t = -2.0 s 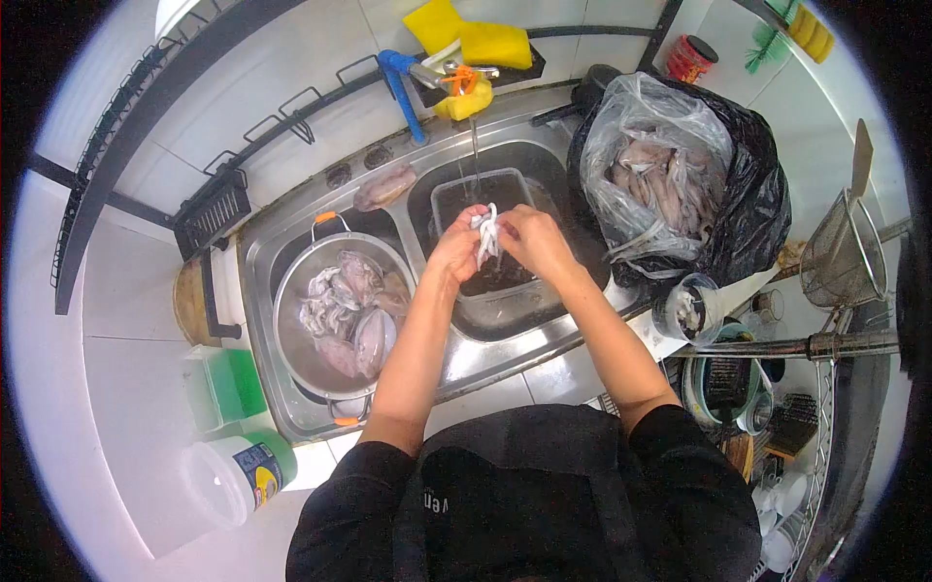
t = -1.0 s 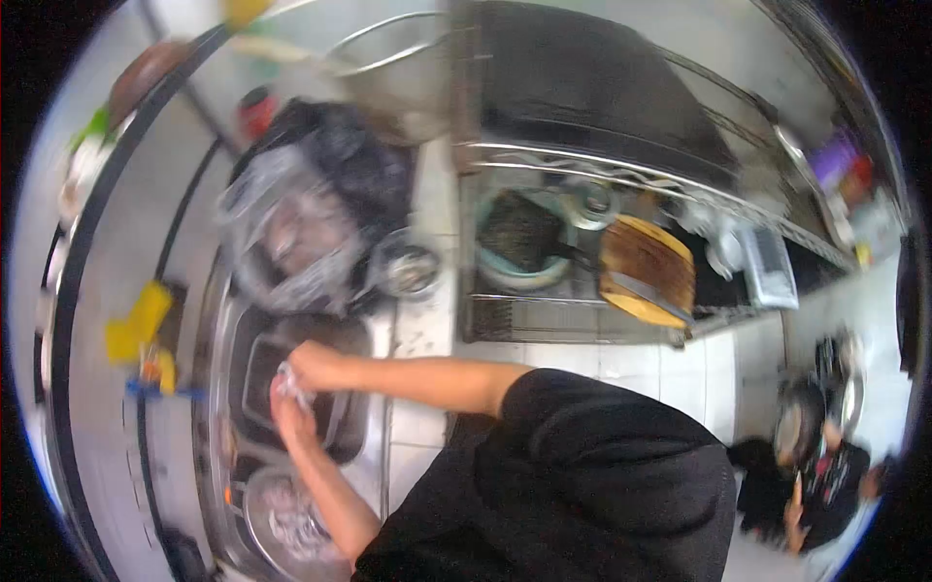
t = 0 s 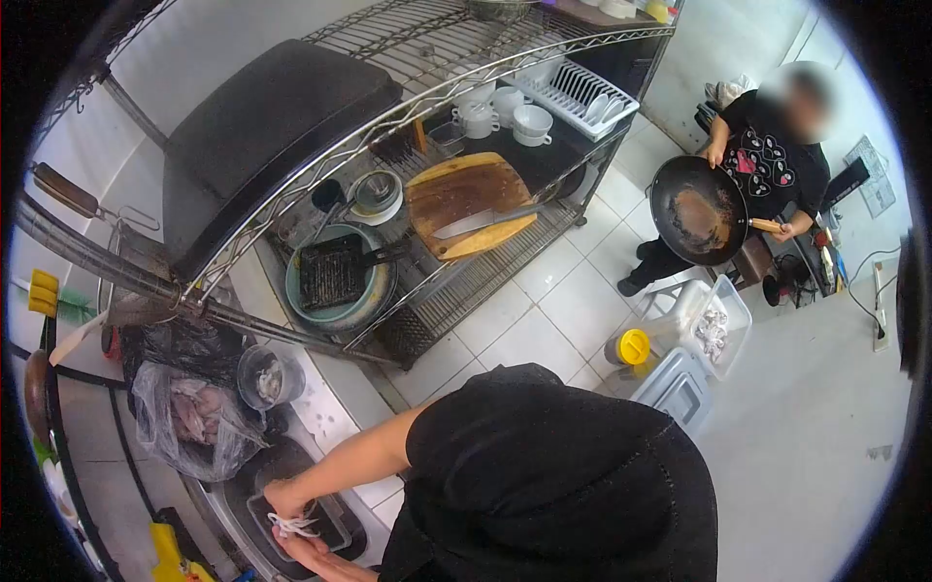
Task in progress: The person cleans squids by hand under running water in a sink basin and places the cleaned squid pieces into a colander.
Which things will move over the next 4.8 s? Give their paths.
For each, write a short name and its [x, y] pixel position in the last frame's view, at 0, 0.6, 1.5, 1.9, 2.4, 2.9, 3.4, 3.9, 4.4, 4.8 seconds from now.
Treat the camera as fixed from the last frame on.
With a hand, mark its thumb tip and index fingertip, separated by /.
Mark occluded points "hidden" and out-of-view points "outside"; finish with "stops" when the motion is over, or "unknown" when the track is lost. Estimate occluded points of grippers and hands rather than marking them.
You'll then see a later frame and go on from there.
white squid head with tentacles: [288, 525] [295, 517] [289, 518] [288, 519] [290, 518] [285, 519] [286, 528] [291, 535] [299, 548] [298, 546]
left hand: [286, 526]/[273, 521] [277, 517]/[275, 510] [284, 520]/[275, 518] [285, 518]/[276, 520] [286, 517]/[278, 521] [287, 521]/[278, 526] [292, 530]/[282, 536] [296, 533]/[287, 542] [300, 547]/[296, 557] [301, 547]/[298, 556]
right hand: [290, 524]/[291, 510] [281, 512]/[285, 505] [285, 515]/[290, 511] [285, 517]/[288, 515] [291, 513]/[295, 507] [284, 517]/[293, 515] [287, 523]/[296, 523] [290, 526]/[289, 524] [295, 536]/[295, 536] [292, 536]/[294, 535]

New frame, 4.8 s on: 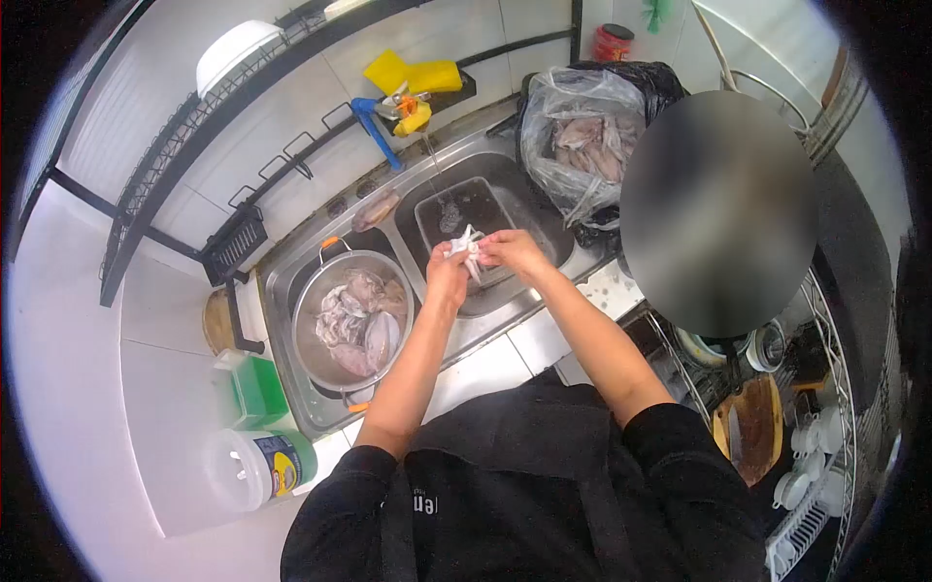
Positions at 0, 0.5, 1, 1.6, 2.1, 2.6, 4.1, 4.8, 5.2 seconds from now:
white squid head with tentacles: [467, 247] [453, 233] [448, 210] [434, 199] [393, 192] [293, 243] hidden hidden hidden
pinkish squid body tube: [377, 210] [377, 210] [377, 210] [377, 210] [377, 210] [377, 210] hidden [449, 224] [435, 221]
left hand: [466, 250]/[451, 242] [450, 227]/[442, 218] [458, 218]/[463, 214] [434, 194]/[430, 191] [379, 179]/[370, 175] [269, 228]/[278, 228] [456, 234]/[450, 222] [418, 214]/[432, 209] [417, 206]/[428, 206]
right hand: [483, 245]/[480, 245] [505, 232]/[500, 228] [446, 210]/[453, 206] [439, 204]/[437, 217] [451, 231]/[458, 235] [444, 225]/[452, 221] [472, 230]/[479, 232] [468, 220]/[468, 216] [459, 239]/[448, 230]

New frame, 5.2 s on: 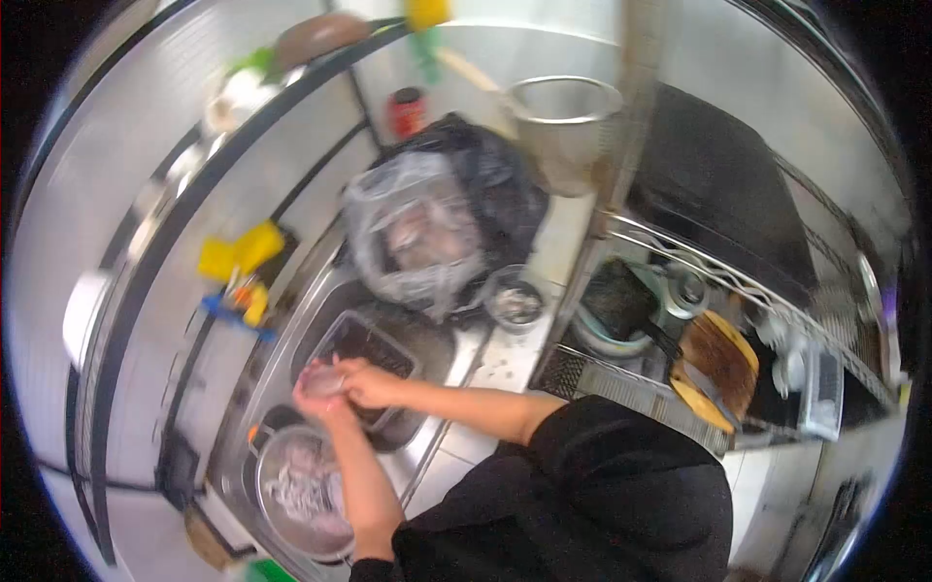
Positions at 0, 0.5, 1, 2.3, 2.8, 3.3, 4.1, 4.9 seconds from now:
pinkish squid body tube: [323, 383] [350, 376] [344, 397] [303, 404] [330, 383] [323, 372] hidden hidden
left hand: [301, 380]/[310, 375] [323, 376]/[326, 364] [321, 383]/[328, 382] [282, 404]/[286, 392] [322, 381]/[320, 378] [320, 373]/[337, 361] [337, 377]/[340, 379] [354, 381]/[355, 383]
right hand: [348, 396]/[335, 393] [367, 380]/[358, 373] [362, 403]/[359, 395] [324, 396]/[314, 393] [337, 372]/[342, 375] [329, 370]/[332, 367] [360, 363]/[366, 353] [362, 367]/[367, 358]

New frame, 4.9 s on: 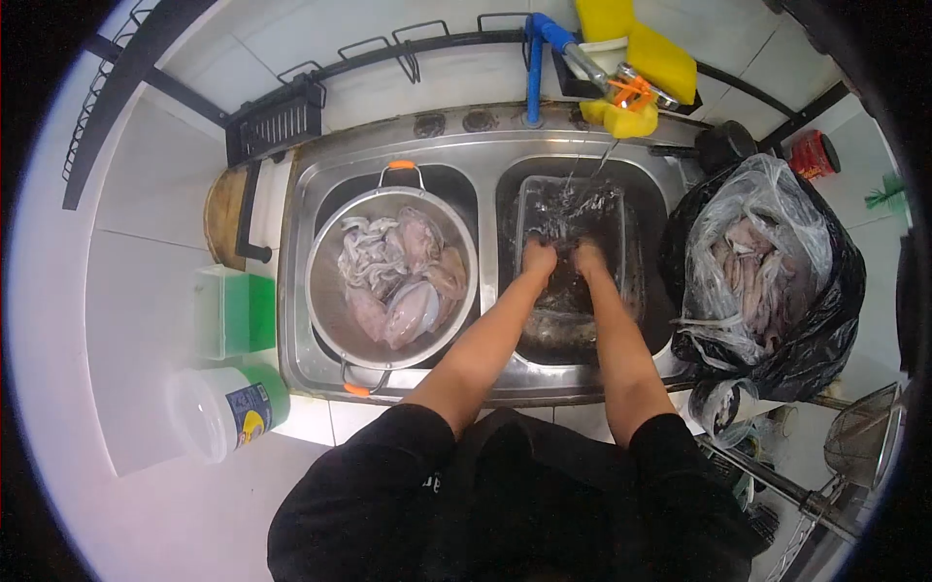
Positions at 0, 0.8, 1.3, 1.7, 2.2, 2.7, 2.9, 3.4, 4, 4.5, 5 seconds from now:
pinkish squid body tube: hidden [557, 252] [559, 229] [560, 208] [512, 209] [442, 295] stops
whole pinkish squid: hidden hidden hidden hidden hidden [564, 262] [564, 262] [574, 255] [563, 275] [564, 261] [583, 264]
left hand: [547, 242]/[543, 242] [596, 173]/[565, 158] [620, 259]/[601, 250] [538, 187]/[577, 210] [520, 215]/[508, 195] [443, 274]/[432, 263] [548, 253]/[539, 233] [573, 236]/[575, 232] [556, 275]/[561, 259] [553, 229]/[565, 230] [563, 263]/[555, 244]
right hand: [568, 241]/[577, 239] [576, 252]/[577, 253] [569, 258]/[572, 257] [565, 223]/[567, 215] [576, 259]/[591, 243] [571, 231]/[573, 228] [566, 232]/[562, 229] [586, 236]/[575, 236] [613, 201]/[603, 196] [570, 230]/[581, 218] [579, 252]/[583, 242]

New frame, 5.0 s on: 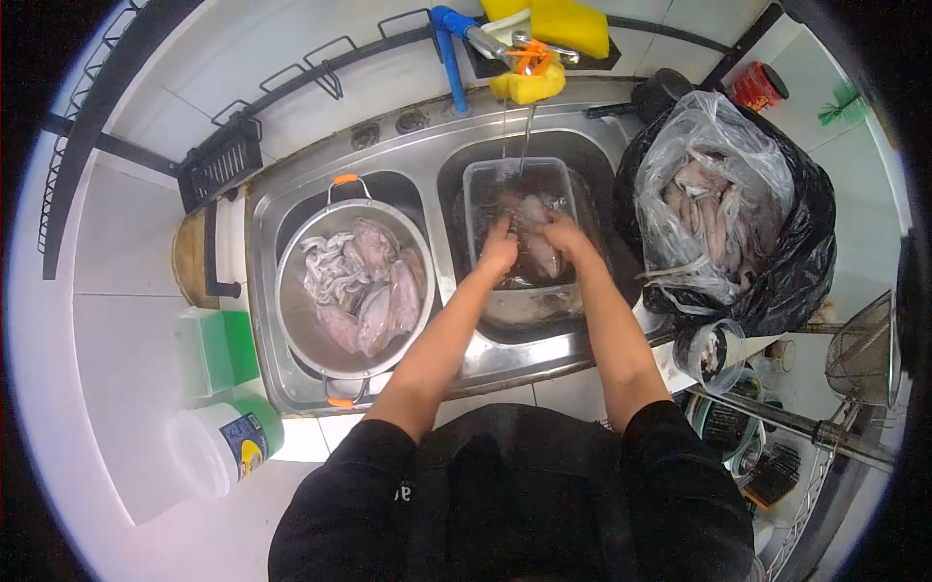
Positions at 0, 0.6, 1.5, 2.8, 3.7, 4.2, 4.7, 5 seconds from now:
whole pinkish squid: [537, 239] [506, 206] [498, 217] [498, 224] [483, 221] [474, 236] stops
left hand: [516, 241]/[506, 224] [497, 187]/[508, 192] [445, 207]/[452, 217] [456, 198]/[481, 196] [427, 183]/[450, 182] [428, 194]/[440, 197] [419, 187]/[436, 193] [421, 187]/[434, 196]
right hand: [531, 227]/[534, 217] [522, 229]/[529, 201] [521, 234]/[523, 224] [529, 255]/[515, 231] [501, 279]/[482, 238] [488, 293]/[468, 253] [472, 291]/[456, 230] [467, 293]/[454, 232]

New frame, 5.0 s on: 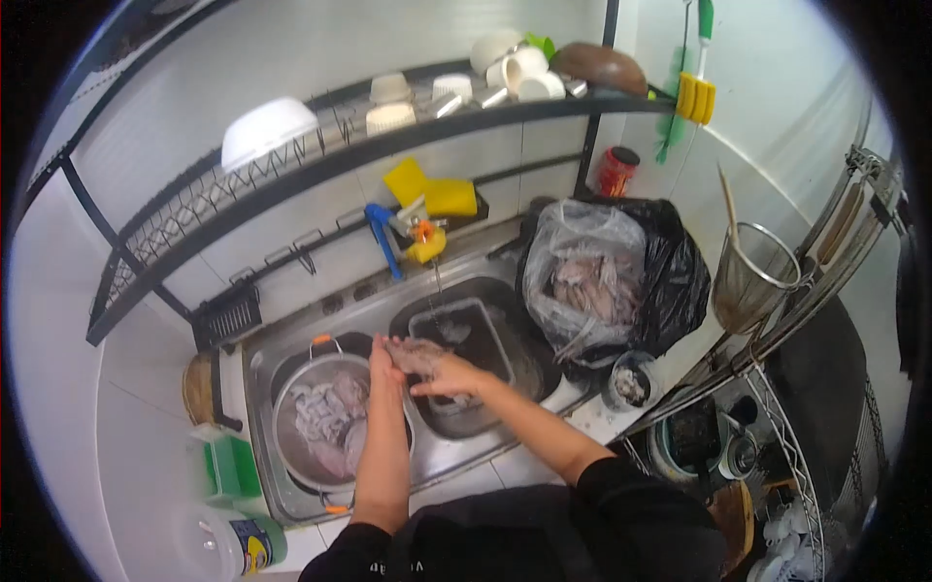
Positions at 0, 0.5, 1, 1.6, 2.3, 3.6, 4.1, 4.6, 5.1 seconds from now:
whole pinkish squid: [415, 356] [408, 363] [406, 351] [407, 355] [403, 359] [401, 353] [418, 338] stops
left hand: [377, 334]/[387, 339] [377, 338]/[387, 342] [364, 330]/[376, 335] [376, 327]/[383, 334] [381, 337]/[386, 339] [382, 334]/[394, 328] [392, 323]/[406, 320] [391, 307]/[407, 305] [393, 302]/[401, 312]
right hand: [417, 392]/[400, 351] [419, 394]/[406, 372] [422, 377]/[395, 349] [425, 379]/[396, 349] [433, 382]/[420, 376] [427, 364]/[420, 352] [438, 367]/[431, 352] [436, 371]/[400, 341] [426, 389]/[404, 333]

